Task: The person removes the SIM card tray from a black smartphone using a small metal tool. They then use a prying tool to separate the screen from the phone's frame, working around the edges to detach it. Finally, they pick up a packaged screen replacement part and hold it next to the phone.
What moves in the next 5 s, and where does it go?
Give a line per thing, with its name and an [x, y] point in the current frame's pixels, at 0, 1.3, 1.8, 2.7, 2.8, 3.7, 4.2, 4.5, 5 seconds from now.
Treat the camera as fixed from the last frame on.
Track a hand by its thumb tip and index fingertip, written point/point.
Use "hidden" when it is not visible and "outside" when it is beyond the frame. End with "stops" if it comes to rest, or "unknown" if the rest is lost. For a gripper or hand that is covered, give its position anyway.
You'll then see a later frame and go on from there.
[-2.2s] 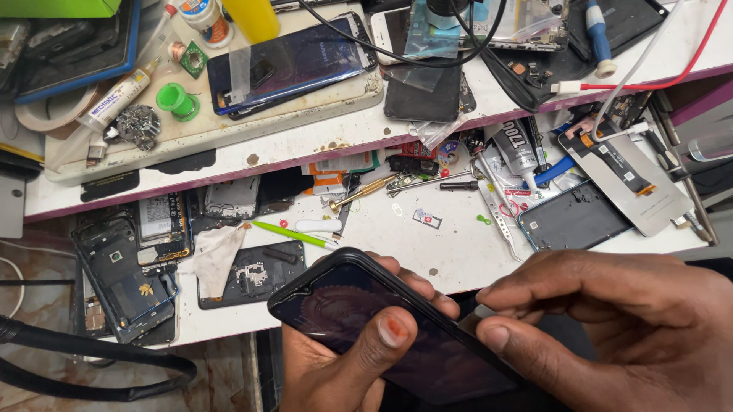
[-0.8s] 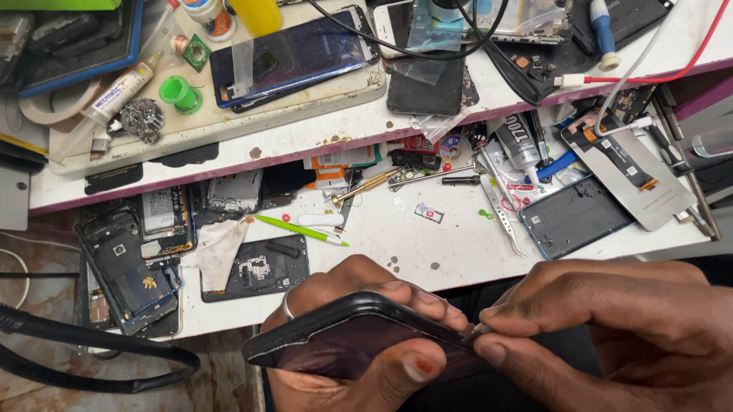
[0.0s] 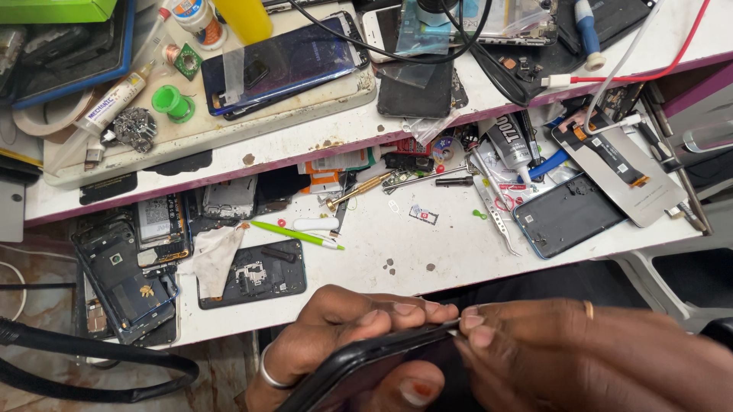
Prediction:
black smartphone: [372, 368] [383, 335] [400, 350] [451, 372] [451, 376] [457, 376] [436, 366] [439, 368] [438, 359]
small metal prying tool: [456, 327] [446, 229] [445, 224] [542, 304] [552, 318] [536, 318] [528, 318] [521, 341] [535, 319]
left hand: [427, 368]/[384, 317] [320, 241]/[421, 226] [333, 267]/[468, 252] [474, 381]/[503, 325] [474, 391]/[502, 345] [496, 394]/[494, 321] [495, 380]/[487, 321] [508, 375]/[491, 327] [487, 366]/[483, 320]
right hand: [479, 370]/[473, 338] [451, 244]/[439, 214] [455, 250]/[443, 207] [569, 313]/[543, 271] [578, 333]/[551, 286] [583, 319]/[577, 314] [548, 327]/[531, 300] [550, 335]/[524, 312] [549, 331]/[535, 294]

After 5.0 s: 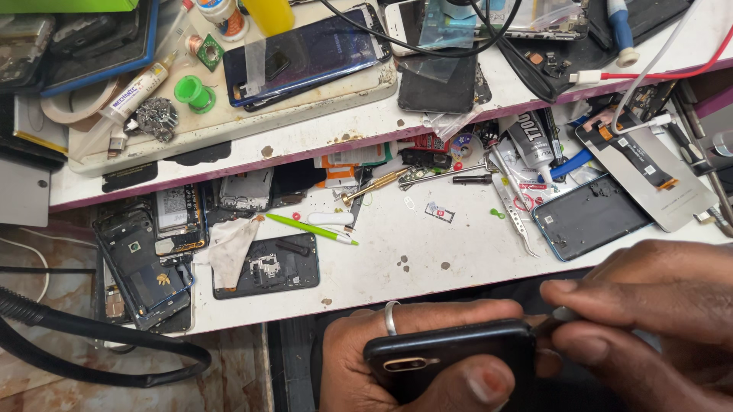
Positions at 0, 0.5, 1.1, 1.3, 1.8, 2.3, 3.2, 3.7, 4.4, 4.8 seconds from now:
black smartphone: [452, 357] [449, 362] [455, 374] [456, 378] [448, 363] [453, 356] [460, 372] [460, 379] [396, 321] [389, 316]
small metal prying tool: [552, 320] [545, 326] [555, 341] [569, 346] [559, 329] [567, 321] [577, 332] [586, 341] [476, 292] hidden
left hand: [505, 367]/[500, 320] [505, 370]/[503, 322] [514, 400]/[517, 345] [514, 406]/[514, 341] [511, 372]/[506, 321] [519, 361]/[508, 319] [535, 392]/[521, 346] [525, 386]/[513, 329] [324, 209]/[380, 229] [260, 238]/[392, 204]
right hand: [567, 333]/[553, 295] [559, 340]/[547, 295] [578, 338]/[548, 306] [596, 354]/[562, 314] [579, 352]/[567, 299] [576, 332]/[579, 294] [592, 332]/[573, 305] [590, 357]/[574, 304] [488, 301]/[475, 283] [439, 381]/[448, 395]

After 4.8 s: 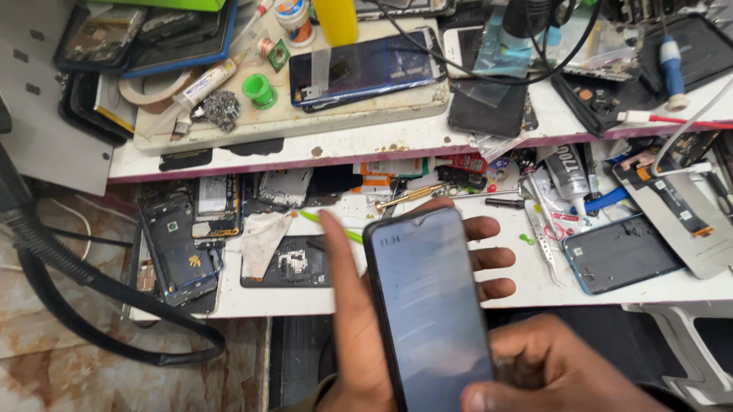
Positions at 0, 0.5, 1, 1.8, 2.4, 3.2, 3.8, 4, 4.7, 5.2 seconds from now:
black smartphone: [433, 320] [436, 310] [418, 309] [420, 304] [421, 306] [430, 311] [456, 333] [475, 350] [484, 338] [482, 372]
small metal prying tool: hidden hidden hidden hidden hidden hidden [547, 256] [567, 305] [561, 321] [544, 348]
left hand: [318, 231]/[445, 215] [306, 219]/[447, 217] [277, 228]/[437, 227] [287, 221]/[454, 225] [301, 215]/[461, 234] [319, 220]/[473, 240] [487, 288]/[479, 245] [531, 353]/[523, 333] [536, 355]/[531, 321] [565, 382]/[539, 334]
right hand: [466, 395]/[472, 410] [523, 333]/[516, 342] [533, 287]/[506, 325] [520, 408]/[487, 374] [539, 393]/[492, 349] [581, 279]/[553, 247] [550, 264]/[546, 245] [573, 319]/[567, 283] [571, 347]/[583, 308] [599, 410]/[563, 354]

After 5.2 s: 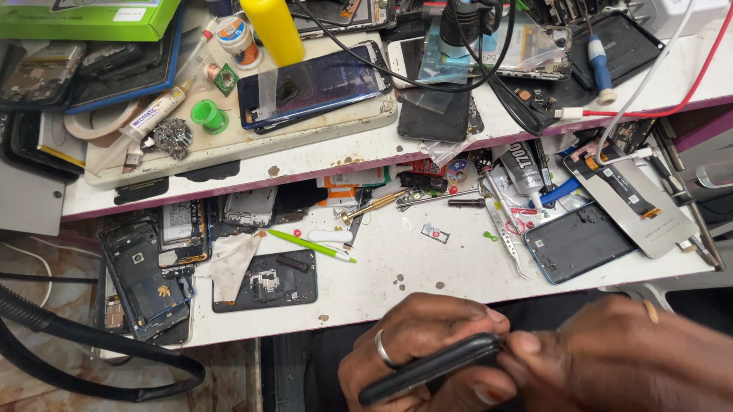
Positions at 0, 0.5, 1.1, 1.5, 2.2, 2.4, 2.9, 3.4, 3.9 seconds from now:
black smartphone: [433, 372] [439, 349] [434, 349] [423, 343] [406, 361] [413, 362] [391, 328] [389, 327] [378, 352]
small metal prying tool: [502, 341] [501, 331] [500, 319] [485, 318] [466, 315] [466, 320] [470, 316] [474, 312] [456, 315]
left hand: [503, 373]/[485, 329] [475, 329]/[478, 313] [398, 290]/[418, 276] [384, 290]/[401, 268] [435, 362]/[422, 305] [444, 398]/[415, 311] [313, 268]/[331, 243] [320, 262]/[333, 243] [361, 360]/[360, 290]
right hand: [555, 395]/[518, 345] [529, 376]/[496, 334] [512, 331]/[512, 304] [499, 332]/[500, 304] [481, 363]/[471, 320] [487, 351]/[485, 323] [494, 339]/[492, 305] [487, 325]/[479, 302] [478, 350]/[470, 317]

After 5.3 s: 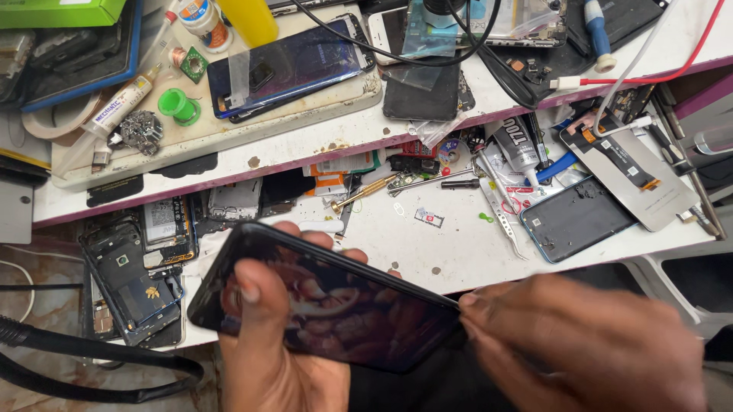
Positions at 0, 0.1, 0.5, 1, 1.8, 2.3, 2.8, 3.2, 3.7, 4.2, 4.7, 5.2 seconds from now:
black smartphone: [332, 300] [327, 310] [331, 300] [345, 288] [502, 356] [486, 365] [485, 387] [488, 378] [492, 362] [458, 360] [479, 364] [495, 377]
small metal prying tool: hidden hidden [467, 306] [474, 290] [521, 284] [559, 279] [547, 372] [540, 360] [519, 325] [514, 330] [508, 335] [520, 334]
left hand: [245, 273]/[278, 235] [259, 320]/[268, 250] [235, 268]/[280, 233] [247, 233]/[279, 221] [435, 376]/[451, 348] [487, 378]/[461, 322] [495, 394]/[478, 377] [505, 393]/[475, 364] [499, 373]/[464, 321] [498, 374]/[461, 314] [507, 387]/[466, 319] [502, 400]/[472, 355]
right hand: [478, 325]/[479, 311] [470, 314]/[484, 316] [476, 320]/[477, 298] [477, 315]/[461, 293] [512, 355]/[538, 345] [583, 280]/[562, 248] [566, 384]/[541, 343] [574, 400]/[541, 368] [552, 343]/[530, 314] [511, 368]/[492, 332] [546, 359]/[514, 324] [546, 334]/[545, 306]

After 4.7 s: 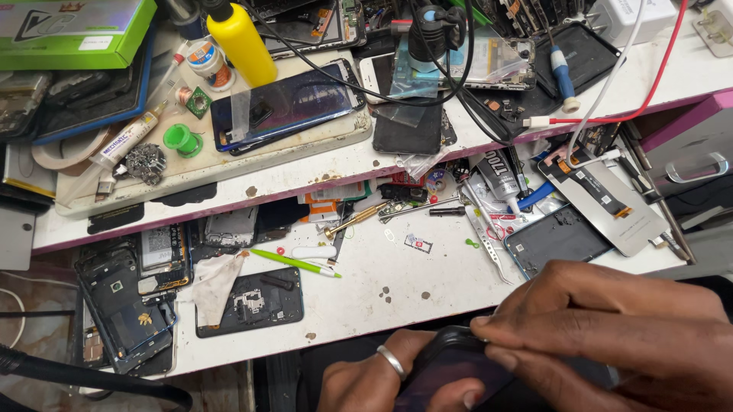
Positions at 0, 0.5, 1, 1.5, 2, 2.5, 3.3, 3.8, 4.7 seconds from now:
black smartphone: [458, 368] [473, 382] [461, 377] [451, 371] [462, 381] [455, 375] [453, 383] [434, 382] [424, 384]
small metal prying tool: [481, 338] [491, 336] [475, 359] [463, 355] [478, 346] [453, 352] [449, 369] [474, 381] [504, 396]
left hand: [483, 387]/[446, 329] [480, 402]/[453, 363] [471, 400]/[435, 364] [458, 395]/[429, 373] [460, 410]/[425, 385] outside/[409, 399] [415, 392]/[406, 378] outside/[397, 389] [405, 373]/[395, 362]
right hand: [514, 359]/[484, 327] [512, 336]/[510, 310] [514, 402]/[480, 363] [479, 382]/[466, 357] [492, 343]/[480, 332] [469, 354]/[454, 338] [474, 377]/[455, 360] outside/[444, 376] [540, 352]/[504, 355]

